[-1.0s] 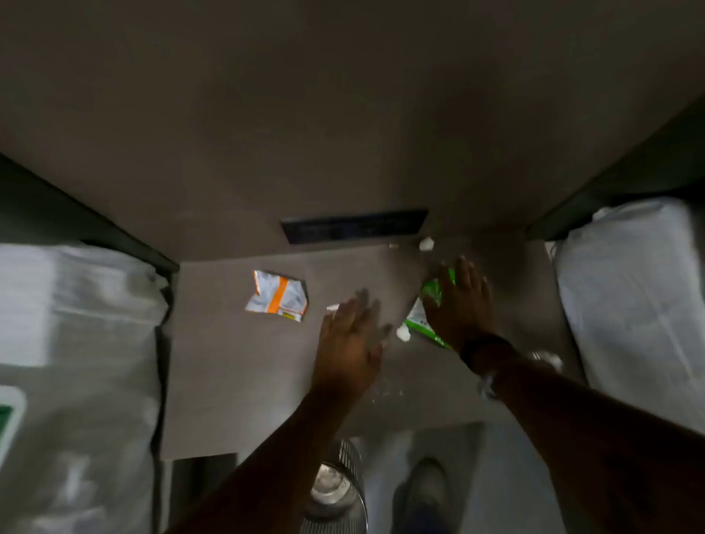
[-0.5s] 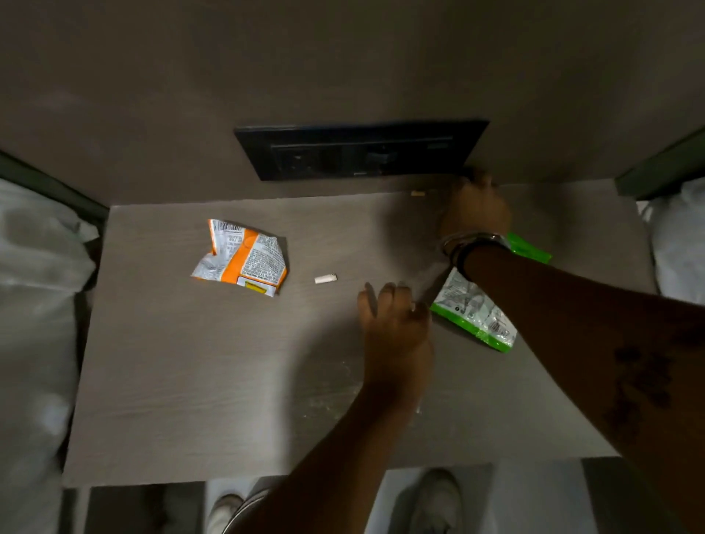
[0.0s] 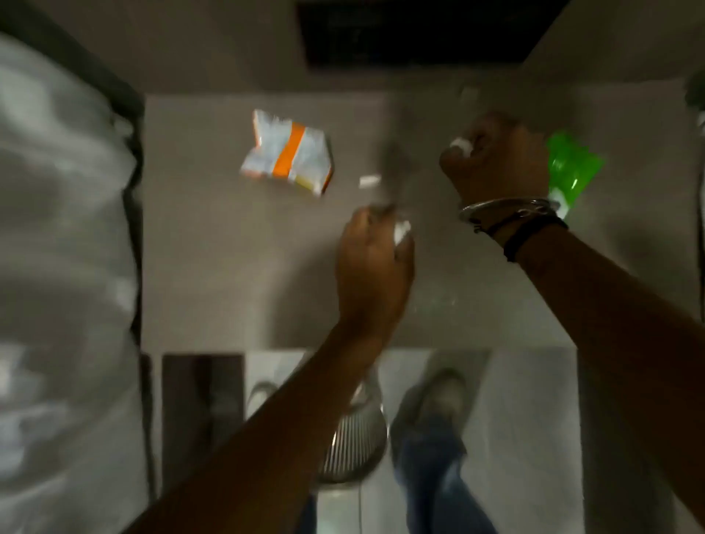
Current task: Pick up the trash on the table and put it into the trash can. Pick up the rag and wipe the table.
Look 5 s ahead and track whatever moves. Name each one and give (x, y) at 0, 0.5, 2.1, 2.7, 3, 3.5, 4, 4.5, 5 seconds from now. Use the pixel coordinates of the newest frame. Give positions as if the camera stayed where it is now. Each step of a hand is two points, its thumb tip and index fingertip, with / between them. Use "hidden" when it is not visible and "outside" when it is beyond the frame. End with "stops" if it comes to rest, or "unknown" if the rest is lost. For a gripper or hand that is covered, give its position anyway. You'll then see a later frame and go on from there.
small white paper wad: (401, 231) (330, 336) hidden hidden hidden hidden hidden hidden hidden
white cigarette butt: (370, 181) (370, 181) (370, 181) (381, 133) (385, 113) hidden hidden hidden hidden
left hand: (405, 221)/(397, 201) (322, 324)/(319, 310) (306, 340)/(298, 330) (393, 99)/(385, 77) (377, 112)/(379, 106) (309, 373)/(300, 354) outside outside unknown
right hand: (452, 135)/(460, 141) (360, 323)/(370, 314) (369, 295)/(368, 300) (488, 46)/(493, 34) (493, 40)/(499, 42) (339, 343)/(341, 342) outside outside unknown

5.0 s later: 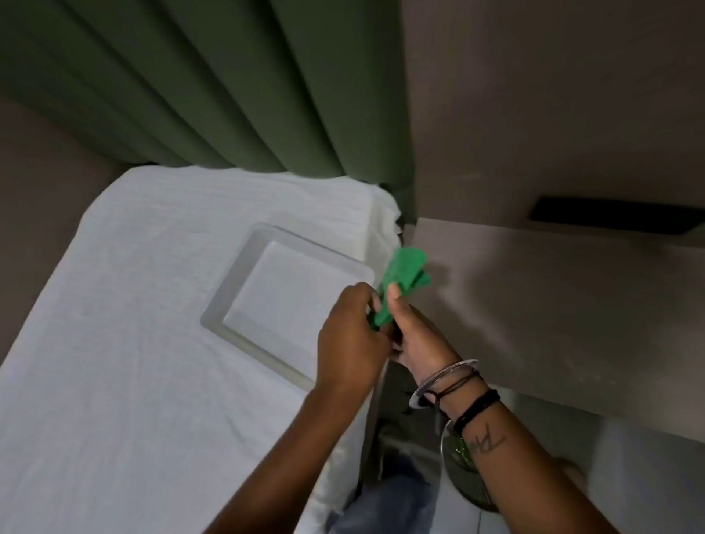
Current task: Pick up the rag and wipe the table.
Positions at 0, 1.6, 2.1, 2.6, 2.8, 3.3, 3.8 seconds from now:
green rag: (401, 281) (521, 345) (551, 395) (508, 380) (478, 388) (342, 320) (316, 326)
perforated metal trash can: (465, 465) hidden (483, 437) (487, 430) (477, 422) stops
right hand: (383, 284)/(359, 300) (494, 362)/(506, 339) (558, 418)/(548, 387) (496, 386)/(513, 381) (482, 379)/(476, 385) (368, 333)/(345, 296) (339, 310)/(330, 303)

